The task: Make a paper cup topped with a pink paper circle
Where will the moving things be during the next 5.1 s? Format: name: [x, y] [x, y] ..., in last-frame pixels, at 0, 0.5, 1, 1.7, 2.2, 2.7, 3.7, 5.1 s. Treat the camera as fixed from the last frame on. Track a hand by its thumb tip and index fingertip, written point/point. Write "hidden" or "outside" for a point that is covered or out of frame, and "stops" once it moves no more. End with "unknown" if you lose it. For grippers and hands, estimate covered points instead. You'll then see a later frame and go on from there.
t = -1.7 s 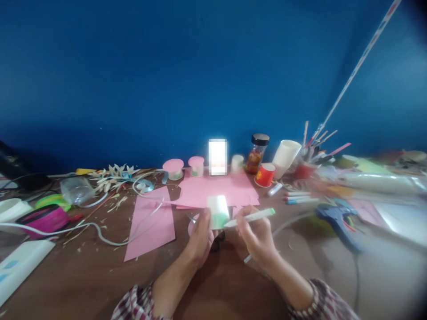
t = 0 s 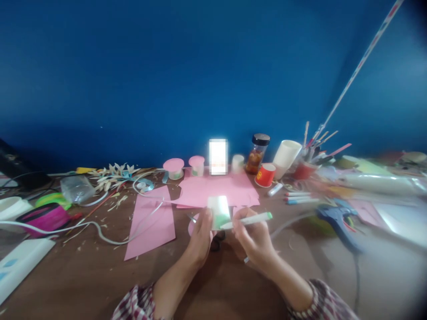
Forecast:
white marker with green end: [247, 221] [248, 220] [248, 220] [252, 217] [252, 216] [250, 219] [252, 217] [253, 215]

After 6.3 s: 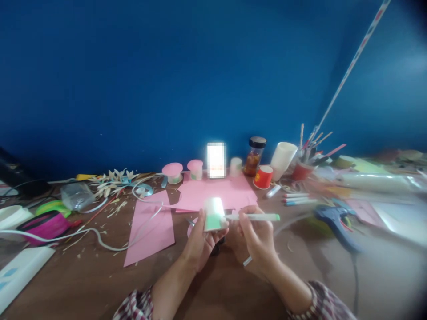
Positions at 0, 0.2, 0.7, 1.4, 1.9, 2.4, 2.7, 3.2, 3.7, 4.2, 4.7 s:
white paper cup with green coloring: [215, 214] [215, 214] [214, 214] [216, 217] [216, 217] [214, 215] [203, 214] [184, 210] [179, 207] [205, 202] [207, 203]
white marker with green end: [253, 217] [252, 218] [250, 220] [257, 216] [253, 214] [251, 217] [262, 218] [256, 229] [254, 234] [249, 208] [248, 207]
left hand: [205, 208]/[218, 211] [205, 207]/[218, 211] [206, 207]/[216, 210] [206, 209]/[219, 212] [207, 210]/[219, 212] [206, 209]/[220, 212] [193, 209]/[209, 209] [172, 205]/[184, 199] [165, 202]/[179, 194] [190, 195]/[207, 195] [197, 198]/[213, 199]
right hand: [241, 211]/[240, 219] [240, 213]/[239, 221] [237, 216]/[236, 224] [242, 210]/[241, 209] [240, 210]/[238, 209] [240, 212]/[237, 212] [248, 211]/[245, 212] [243, 221]/[240, 219] [241, 226]/[236, 223] [236, 199]/[232, 199] [235, 205]/[231, 205]

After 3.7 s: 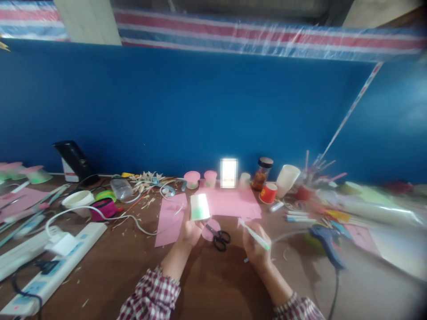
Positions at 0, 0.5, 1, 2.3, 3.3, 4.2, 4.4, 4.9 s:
white paper cup with green coloring: [199, 207] [219, 206] [220, 208] [225, 212] [229, 213] stops
white marker with green end: [256, 236] [253, 216] [253, 215] [257, 217] stops
left hand: [190, 202]/[199, 198] [209, 199]/[221, 201] [213, 202]/[225, 205] [216, 204]/[226, 208] [221, 206]/[232, 210] [222, 207]/[229, 208] stops
right hand: [246, 228]/[242, 226] [244, 207]/[240, 207] [243, 212]/[239, 212] [248, 215]/[245, 214] stops

